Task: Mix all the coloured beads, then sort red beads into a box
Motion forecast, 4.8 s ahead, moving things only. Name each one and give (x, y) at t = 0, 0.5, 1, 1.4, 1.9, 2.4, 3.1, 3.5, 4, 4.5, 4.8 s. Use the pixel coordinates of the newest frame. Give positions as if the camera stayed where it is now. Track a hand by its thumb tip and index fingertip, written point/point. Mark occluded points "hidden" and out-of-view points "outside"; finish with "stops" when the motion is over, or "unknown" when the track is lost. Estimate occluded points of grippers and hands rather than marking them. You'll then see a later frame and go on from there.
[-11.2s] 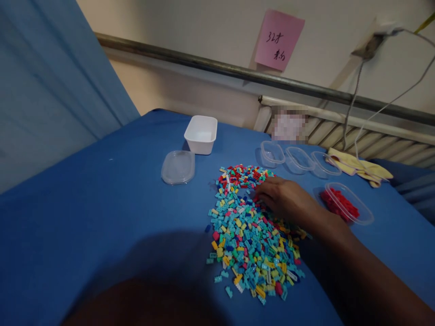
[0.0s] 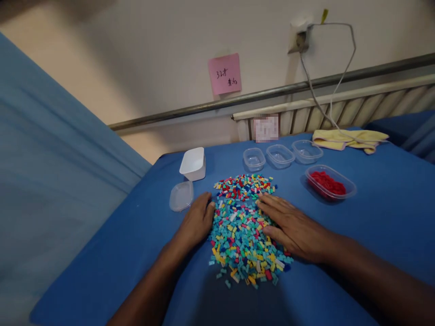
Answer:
pile of mixed coloured beads: (245, 231) (249, 232) (251, 231) (256, 232) (250, 231) (245, 214) (253, 231) stops
left hand: (215, 204)/(216, 195) (237, 193)/(233, 180) (261, 191)/(251, 176) (275, 199)/(265, 181) (295, 216)/(289, 193) (282, 253)/(286, 224) (237, 191)/(239, 193) (243, 199)/(247, 201) (238, 201)/(248, 203) (244, 201)/(247, 203) (245, 201)/(250, 201)
right hand: (261, 236)/(254, 208) (270, 215)/(260, 200) (279, 199)/(269, 190) (290, 191)/(278, 184) (286, 194)/(275, 185) (271, 229)/(258, 209) (270, 230)/(259, 220) stops

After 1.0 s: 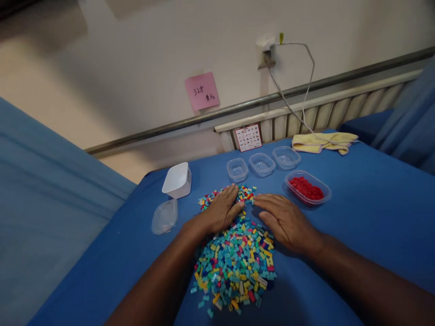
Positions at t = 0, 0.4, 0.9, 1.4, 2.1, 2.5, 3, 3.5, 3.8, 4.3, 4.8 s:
pile of mixed coloured beads: (235, 252) (239, 252) (234, 250) (228, 233) (237, 252) stops
left hand: (244, 205)/(236, 190) (258, 212)/(250, 193) (277, 230)/(272, 205) (264, 274)/(268, 240) (221, 207)/(224, 209) (228, 215)/(233, 217) (223, 217)/(234, 218) (229, 217)/(234, 219) (230, 217)/(236, 216) (233, 215)/(237, 216) (220, 218)/(227, 217)
right hand: (260, 215)/(251, 204) (269, 205)/(258, 198) (268, 207)/(259, 198) (254, 247)/(242, 226) (252, 249)/(242, 238) stops

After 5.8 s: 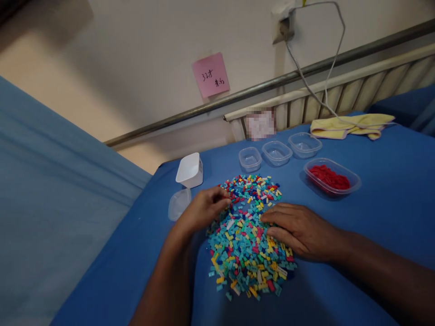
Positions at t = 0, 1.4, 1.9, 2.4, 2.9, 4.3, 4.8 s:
small bunch of red beads: (228, 200) hidden (236, 187) (285, 176) (332, 165) hidden hidden
left hand: (231, 202)/(229, 203) (236, 204)/(236, 205) (240, 183)/(232, 192) (332, 169)/(326, 173) (318, 168)/(332, 169) (249, 222)/(259, 215) (248, 200)/(249, 202)
right hand: (268, 235)/(260, 228) (270, 224)/(262, 221) (269, 226)/(262, 224) (264, 226)/(262, 223) (263, 225)/(264, 223) (274, 203)/(267, 200) (272, 205)/(267, 204)

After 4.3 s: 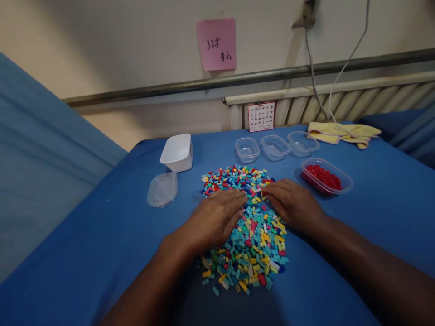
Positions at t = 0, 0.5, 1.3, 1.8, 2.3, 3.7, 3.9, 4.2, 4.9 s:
red bead: hidden hidden hidden hidden hidden hidden (221, 192) (221, 192) (233, 190)
left hand: (243, 214)/(254, 207) (242, 191)/(241, 194) (260, 215)/(260, 219) (234, 204)/(238, 200) (216, 193)/(220, 195) (212, 192)/(221, 188) (217, 192)/(227, 189) (218, 193)/(226, 189) (221, 194)/(224, 196)
right hand: (269, 197)/(261, 193) (266, 199)/(260, 198) (263, 218)/(256, 213) (281, 212)/(273, 207) unknown

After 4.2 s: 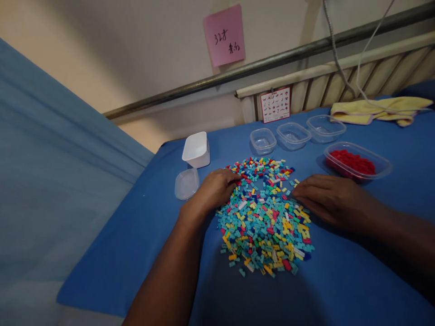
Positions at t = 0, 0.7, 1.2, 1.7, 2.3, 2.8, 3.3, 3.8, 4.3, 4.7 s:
red bead: (239, 182) (250, 179) (262, 176) (282, 189) (283, 191) (282, 190) (314, 165) hidden hidden hidden
red bead: hidden hidden hidden hidden hidden hidden hidden hidden (220, 181) (284, 216)
left hand: (236, 183)/(244, 179) (239, 184)/(242, 186) (263, 176)/(260, 177) (286, 189)/(284, 184) (283, 192)/(285, 191) (282, 197)/(289, 193) (262, 184)/(267, 177) (220, 189)/(225, 189) (219, 183)/(222, 185) (288, 219)/(284, 219)
right hand: (300, 202)/(294, 203) (295, 207)/(287, 208) (289, 200)/(280, 184) (285, 195)/(281, 191) (285, 194)/(280, 190) (284, 194)/(277, 194) (323, 171)/(315, 170) (353, 159)/(348, 157) (296, 204)/(283, 197) (292, 219)/(277, 210)

